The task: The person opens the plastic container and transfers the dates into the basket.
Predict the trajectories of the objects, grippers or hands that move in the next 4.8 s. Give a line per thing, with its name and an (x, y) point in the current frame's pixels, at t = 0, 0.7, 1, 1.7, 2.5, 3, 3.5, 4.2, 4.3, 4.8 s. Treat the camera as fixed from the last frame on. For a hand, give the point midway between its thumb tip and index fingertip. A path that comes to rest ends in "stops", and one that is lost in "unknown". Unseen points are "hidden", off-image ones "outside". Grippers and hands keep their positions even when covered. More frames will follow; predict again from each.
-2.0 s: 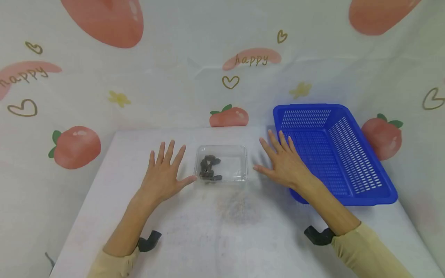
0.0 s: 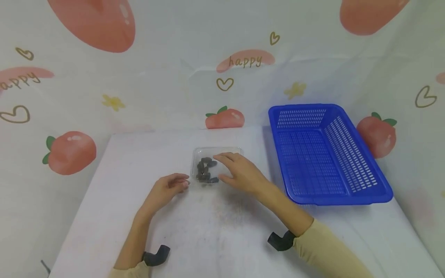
right hand: (214, 168) (198, 175) (194, 177) (188, 181) (188, 183) (187, 180) (187, 176) (188, 163) (188, 162) (190, 156)

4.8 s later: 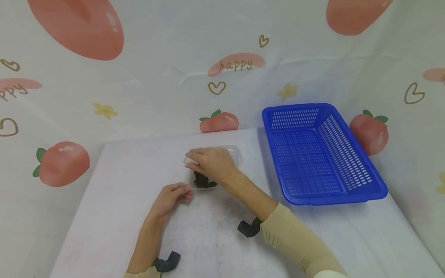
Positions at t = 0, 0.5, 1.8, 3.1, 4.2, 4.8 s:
left hand: (188, 191) (189, 191) (194, 185) stops
right hand: (184, 161) (198, 145) (223, 131) (229, 147) (213, 162) (212, 167)

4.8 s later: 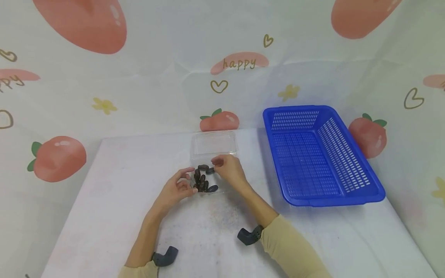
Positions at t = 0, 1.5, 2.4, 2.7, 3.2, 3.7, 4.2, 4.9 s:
dark brown date: (210, 171) (206, 170) (212, 163) (226, 156) (245, 137) (264, 126) (279, 123) (278, 133)
right hand: (212, 165) (204, 171) (208, 164) (222, 155) (244, 137) (264, 125) (280, 121) (280, 132)

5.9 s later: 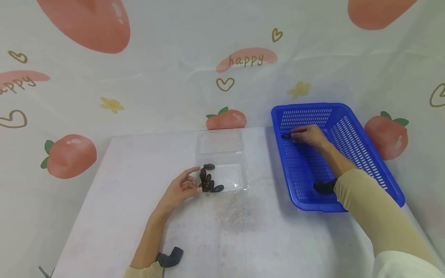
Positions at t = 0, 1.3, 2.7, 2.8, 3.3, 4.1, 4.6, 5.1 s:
right hand: (291, 133) (276, 122) (222, 165) (220, 167) (215, 177) (216, 189) (214, 191) (214, 180)

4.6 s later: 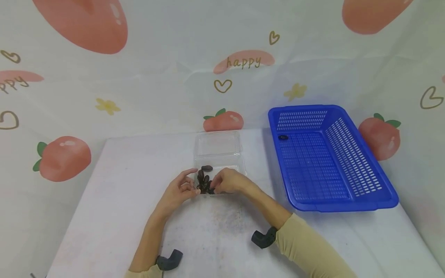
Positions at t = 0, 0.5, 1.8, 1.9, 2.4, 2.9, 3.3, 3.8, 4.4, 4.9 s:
dark brown date: (211, 190) (212, 183) (259, 146) (263, 144) (283, 131) (293, 127) (296, 128) (295, 134) stops
right hand: (211, 192) (212, 182) (260, 145) (264, 142) (285, 129) (296, 126) (299, 125) (297, 132) (300, 135) (303, 132)

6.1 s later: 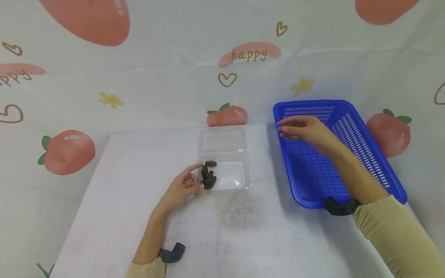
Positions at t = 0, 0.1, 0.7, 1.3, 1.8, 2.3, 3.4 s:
right hand: (280, 126) (276, 129) (242, 145) (219, 156) (214, 166) (214, 171) (209, 182)

